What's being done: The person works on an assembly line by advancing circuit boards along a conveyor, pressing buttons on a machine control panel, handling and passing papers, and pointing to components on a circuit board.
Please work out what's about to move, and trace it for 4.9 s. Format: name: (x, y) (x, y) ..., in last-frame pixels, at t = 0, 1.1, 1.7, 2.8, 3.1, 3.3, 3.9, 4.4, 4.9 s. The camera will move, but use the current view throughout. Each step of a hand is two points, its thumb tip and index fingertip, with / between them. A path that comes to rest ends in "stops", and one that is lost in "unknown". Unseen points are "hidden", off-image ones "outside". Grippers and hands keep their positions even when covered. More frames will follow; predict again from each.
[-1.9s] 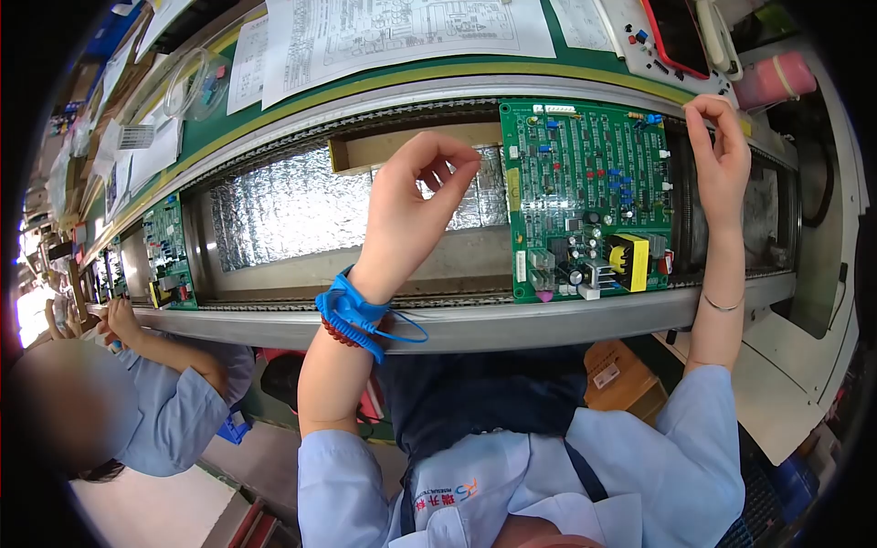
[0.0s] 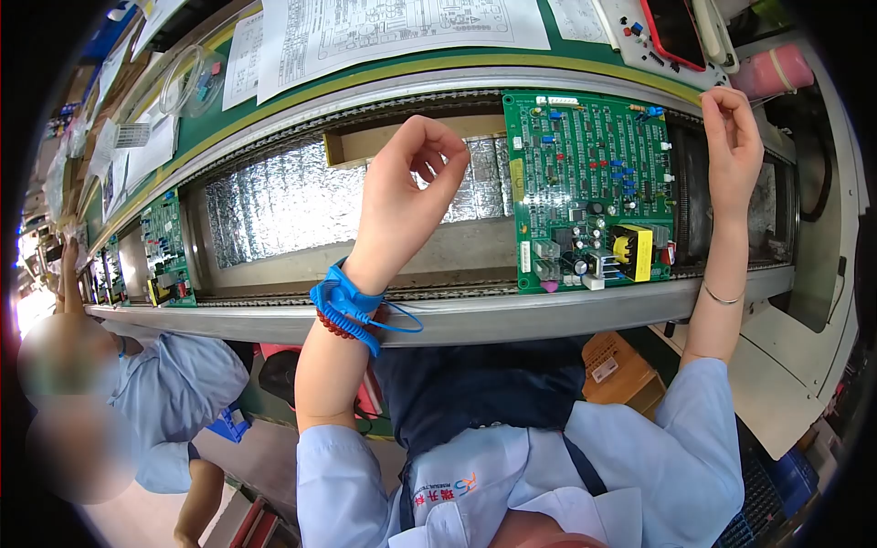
green circuit board: (589, 192) (589, 192) (589, 192) (598, 203) (599, 202) (604, 201) (684, 210) (742, 218) (768, 228)
right hand: (704, 102)/(704, 97) (700, 103)/(701, 104) (698, 102)/(700, 102) (422, 273)/(446, 216) (431, 263)/(463, 208) (438, 260)/(471, 207) (553, 235)/(592, 195) (650, 219)/(680, 199) (697, 214)/(718, 206)

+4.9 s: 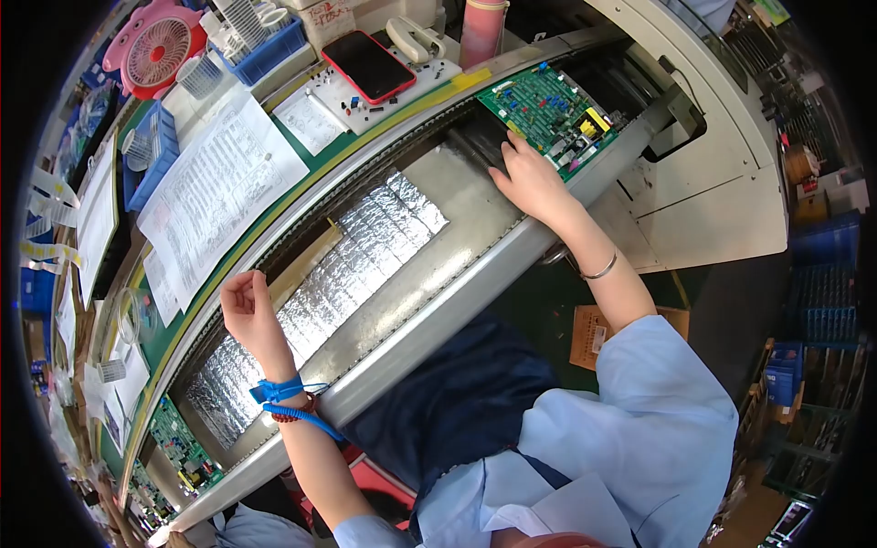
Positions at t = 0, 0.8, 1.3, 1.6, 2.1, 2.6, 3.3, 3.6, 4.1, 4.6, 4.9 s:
green circuit board: (554, 119) (577, 102) (601, 80) (632, 80) (628, 82) hidden hidden hidden hidden hidden hidden
green circuit board: (184, 445) (184, 445) (184, 445) (184, 445) (184, 445) (184, 445) (196, 425) (224, 390) (235, 367) stops
left hand: (256, 275)/(252, 274) (257, 275)/(253, 275) (259, 277)/(253, 278) (260, 270)/(255, 271) (211, 314)/(204, 317) (179, 510)/(177, 505) (165, 487)/(174, 465) (176, 460)/(191, 438) (181, 461)/(174, 462) (398, 515)/(395, 511) (401, 542)/(396, 544)
right hand: (494, 171)/(509, 148) (531, 142)/(541, 123) (569, 113)/(575, 93) (589, 93)/(592, 79) (533, 68)/(527, 58) (440, 114)/(426, 103) (428, 154)/(410, 142) (394, 202)/(372, 193) (337, 516)/(294, 502) outside outside

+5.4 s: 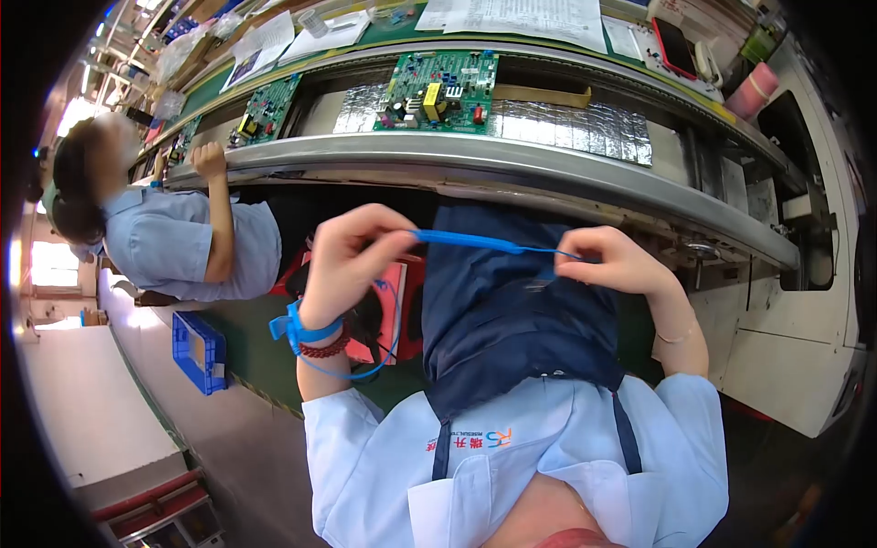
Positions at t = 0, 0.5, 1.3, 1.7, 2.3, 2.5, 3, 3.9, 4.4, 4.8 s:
left hand: (408, 230)/(414, 230) (452, 259)/(449, 261) (551, 293)/(544, 288) (552, 286)/(546, 280) (551, 282)/(547, 276) (584, 268)/(590, 256) (702, 259)/(703, 255) (741, 265)/(739, 261) (687, 206)/(702, 196) (381, 64)/(372, 60)
right hand: (562, 271)/(563, 274) (672, 272)/(668, 261) (629, 247)/(617, 253) (631, 239)/(617, 248) (643, 256)/(633, 255) (735, 318)/(736, 308) unknown

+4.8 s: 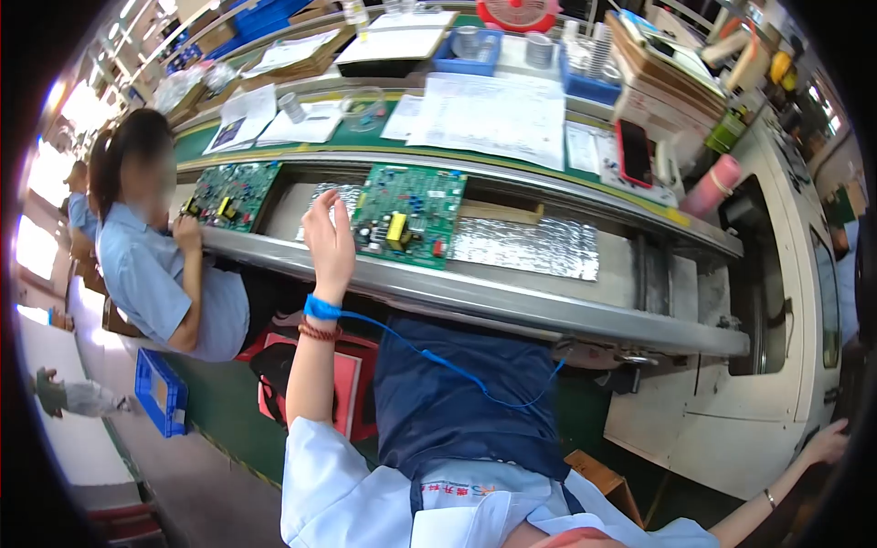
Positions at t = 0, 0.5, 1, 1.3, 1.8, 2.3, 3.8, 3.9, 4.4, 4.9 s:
stack of printed papers: (485, 118) (485, 118) (485, 118) (485, 118) (485, 118) (485, 118) (459, 114) (467, 119) (466, 129) (469, 128)
small stack of white labels: hidden (314, 112) (314, 112) (270, 115) (293, 211) (351, 126) hidden hidden hidden hidden
left hand: (339, 204)/(333, 192) (329, 178)/(328, 185) (318, 123)/(315, 124) (281, 126)/(280, 116) (296, 233)/(288, 220) (341, 149)/(350, 135) (355, 104)/(351, 103) (354, 107)/(350, 107) stops

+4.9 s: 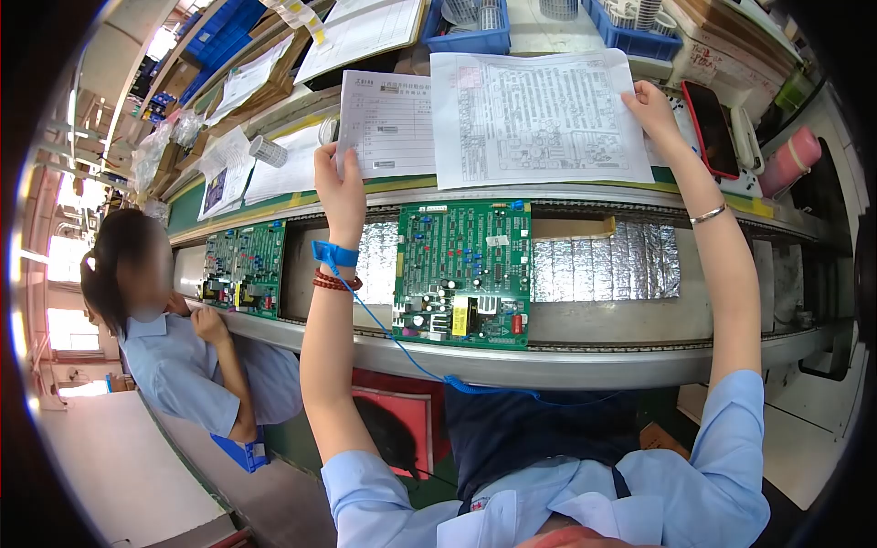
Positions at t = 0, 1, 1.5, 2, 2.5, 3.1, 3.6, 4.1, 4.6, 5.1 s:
stack of printed papers: (507, 121) (635, 422) (640, 442) (623, 439) (601, 456) (520, 435) (513, 414) (523, 406) (534, 399) (551, 402)
left hand: (350, 151)/(346, 149) (605, 417)/(609, 404) (601, 451)/(607, 440) (580, 445)/(578, 432) (542, 450)/(543, 439) (436, 441)/(438, 435) (440, 419)/(434, 406) unknown
right hand: (621, 96)/(622, 94) (707, 445)/(710, 432) (674, 451)/(687, 444) (629, 442)/(634, 431) (610, 442)/(605, 437) (568, 435)/(568, 425) (350, 116)/(343, 112) unknown

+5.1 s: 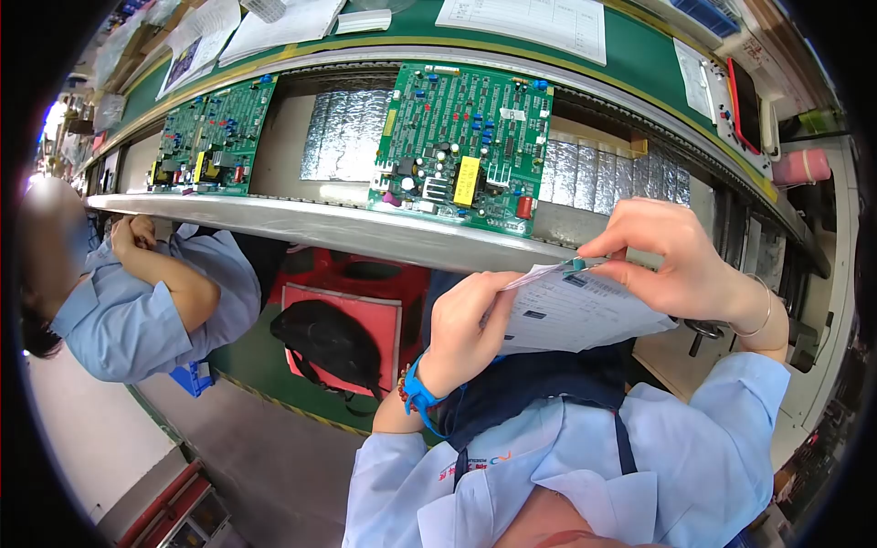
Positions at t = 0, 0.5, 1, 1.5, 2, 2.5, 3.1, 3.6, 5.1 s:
stack of printed papers: (582, 310) (571, 310) (564, 321) (561, 351) (572, 319) outside outside stops
teal binder clip: (577, 264) (567, 263) (534, 278) (521, 320) (515, 305) hidden hidden hidden hidden
printed schematic sheet: (206, 23) (206, 23) (206, 23) (206, 23) (206, 23) (206, 23) (206, 23) (464, 42) (568, 31)
left hand: (510, 291)/(519, 279) (501, 294)/(508, 282) (499, 306)/(506, 287) (536, 338)/(540, 297) (509, 320)/(511, 302) (458, 190)/(445, 125) (437, 181)/(453, 148) (517, 210)/(550, 173) (588, 88)/(582, 45)
right hand: (603, 272)/(595, 254) (595, 275)/(588, 258) (546, 307)/(543, 268) (545, 322)/(548, 315) (579, 318)/(571, 302) outside unknown

